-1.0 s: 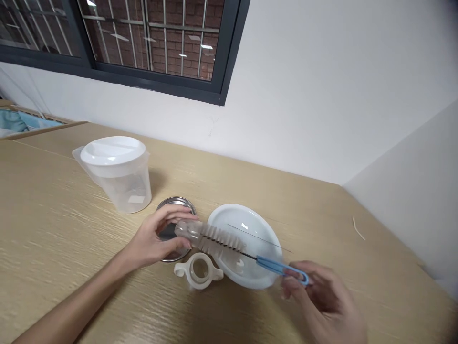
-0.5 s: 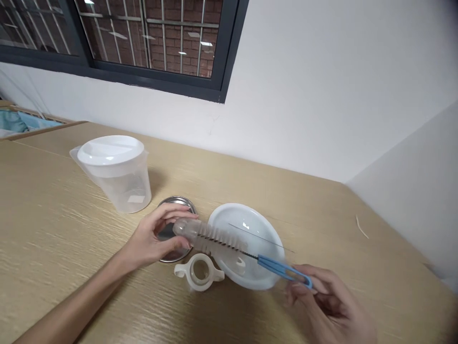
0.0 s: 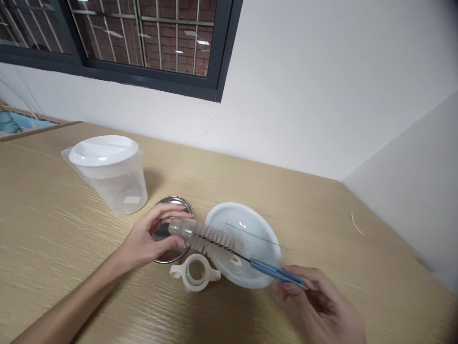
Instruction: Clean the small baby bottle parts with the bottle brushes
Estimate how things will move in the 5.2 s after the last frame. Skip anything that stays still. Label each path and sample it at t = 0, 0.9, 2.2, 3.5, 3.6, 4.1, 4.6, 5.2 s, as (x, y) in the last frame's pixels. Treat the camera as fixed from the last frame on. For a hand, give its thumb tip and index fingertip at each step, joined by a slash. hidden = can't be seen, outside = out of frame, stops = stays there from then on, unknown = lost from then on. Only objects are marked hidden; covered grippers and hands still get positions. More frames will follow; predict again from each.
left hand: (184, 242)/(182, 211) (183, 238)/(182, 209) (183, 246)/(183, 215) (183, 244)/(186, 216) (184, 241)/(185, 216) (183, 246)/(187, 217) (185, 247)/(189, 219) (186, 243)/(188, 214)
right hand: (285, 280)/(282, 275) (279, 281)/(287, 261) (286, 275)/(282, 284) (289, 272)/(286, 291) (287, 275)/(286, 271) (282, 270)/(281, 290) (289, 268)/(282, 285) (285, 273)/(286, 264)

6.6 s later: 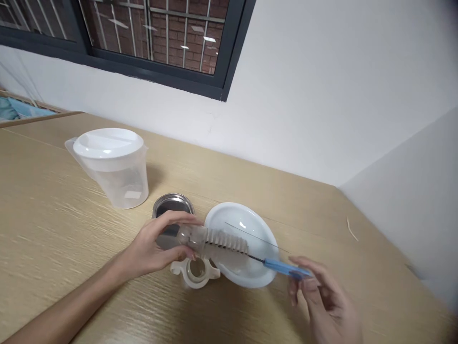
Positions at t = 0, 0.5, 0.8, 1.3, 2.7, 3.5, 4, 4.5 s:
large bottle brush with blue handle: (248, 255) (243, 256) (243, 250) (246, 255) (240, 249) (240, 247) (240, 249) (240, 253)
clear plastic bottle cap: (191, 236) (188, 230) (188, 228) (189, 233) (186, 227) (187, 227) (187, 230) (189, 232)
left hand: (190, 249)/(193, 219) (188, 243)/(191, 215) (187, 240)/(190, 213) (190, 247)/(195, 220) (187, 240)/(191, 214) (189, 241)/(190, 214) (189, 245)/(191, 216) (190, 250)/(192, 219)
right hand: (301, 273)/(292, 268) (302, 273)/(291, 290) (296, 274)/(297, 265) (301, 268)/(295, 302) (292, 270)/(285, 272) (290, 270)/(285, 260) (288, 269)/(280, 263) (289, 268)/(279, 269)

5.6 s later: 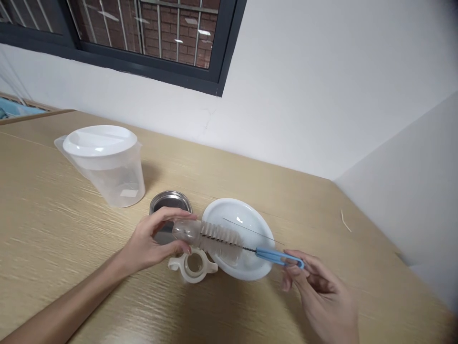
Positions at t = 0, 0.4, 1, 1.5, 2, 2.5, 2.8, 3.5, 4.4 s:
large bottle brush with blue handle: (241, 247) (241, 246) (240, 246) (241, 250) (241, 245) (245, 258) (253, 252) (264, 237) (254, 248)
clear plastic bottle cap: (186, 230) (186, 229) (186, 229) (183, 228) (184, 226) (191, 233) (179, 215) (176, 207) (185, 211)
left hand: (187, 247)/(188, 216) (187, 245)/(189, 215) (186, 244)/(188, 215) (183, 243)/(184, 211) (185, 238)/(186, 210) (187, 247)/(191, 218) (179, 227)/(182, 203) (182, 218)/(173, 195) (184, 223)/(184, 198)
right hand: (289, 260)/(285, 254) (289, 259)/(282, 254) (289, 259)/(280, 255) (291, 267)/(279, 264) (288, 269)/(287, 257) (278, 267)/(268, 268) (276, 265)/(279, 283) (279, 265)/(276, 251) (271, 271)/(264, 256)

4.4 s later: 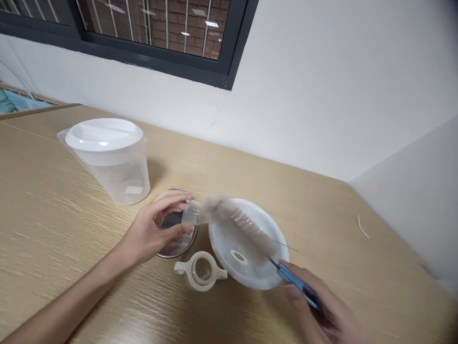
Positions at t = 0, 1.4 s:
large bottle brush with blue handle: (267, 255) (273, 241)
right hand: (287, 283)/(279, 265) (295, 278)/(288, 260)

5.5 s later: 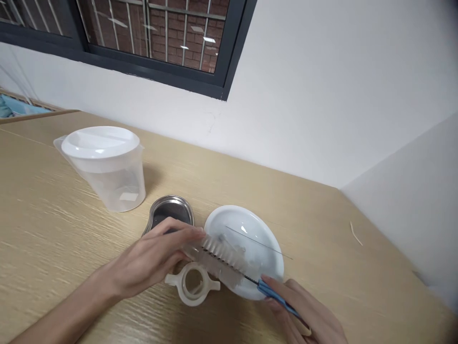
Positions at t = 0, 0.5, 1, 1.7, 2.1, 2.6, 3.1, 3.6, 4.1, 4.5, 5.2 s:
large bottle brush with blue handle: (243, 275) (251, 278) (252, 281) (250, 278) (249, 271) (253, 277) (246, 273) (245, 274) (252, 280) (255, 285) (252, 278)
clear plastic bottle cap: (194, 247) (197, 255) (199, 255) (197, 255) (193, 246) (191, 250) (191, 246) (193, 249) (187, 253) (191, 263) (190, 261)
left hand: (178, 251)/(202, 234) (181, 257)/(204, 238) (181, 258)/(205, 240) (183, 257)/(205, 240) (181, 250)/(196, 228) (183, 257)/(196, 241) (181, 251)/(195, 235) (181, 255)/(197, 241) (189, 272)/(189, 228) (190, 280)/(191, 236) (192, 279)/(191, 229)
right hand: (274, 301)/(262, 280) (285, 296)/(276, 296) (289, 300)/(283, 296) (293, 299)/(280, 296) (284, 295)/(284, 292) (302, 305)/(307, 303) (281, 295)/(278, 293) (273, 296)/(274, 302) (280, 297)/(286, 294) (285, 302)/(288, 307) (284, 301)/(289, 294)

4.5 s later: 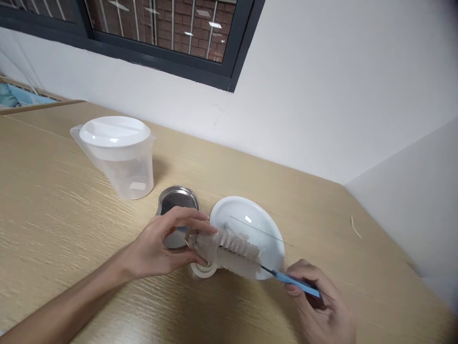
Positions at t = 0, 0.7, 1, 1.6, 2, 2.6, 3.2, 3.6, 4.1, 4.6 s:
large bottle brush with blue handle: (258, 265) (256, 259) (258, 269) (253, 258) (264, 256) (302, 236) (343, 228) (364, 228) (367, 228) (381, 227)
clear plastic bottle cap: (203, 243) (201, 241) (202, 246) (199, 234) (190, 221) (179, 199) (175, 199) (190, 207) (192, 209) hidden
small white screw ring: hidden hidden hidden hidden hidden (238, 252) (238, 252) (238, 252) (240, 251) (246, 229)
left hand: (201, 257)/(204, 218) (203, 256)/(203, 212) (201, 258)/(205, 221) (199, 250)/(199, 205) (191, 239)/(192, 194) (183, 204)/(181, 189) (180, 192)/(178, 192) (204, 192)/(189, 211) (251, 259)/(238, 238) (254, 234)/(254, 215)
right hand: (286, 278)/(288, 283) (285, 279)/(289, 273) (288, 274)/(285, 286) (281, 275)/(284, 270) (305, 273)/(294, 279) (352, 263)/(332, 281) (397, 264)/(363, 279) (402, 260)/(368, 269) (418, 267)/(372, 271) (417, 264)/(369, 263)

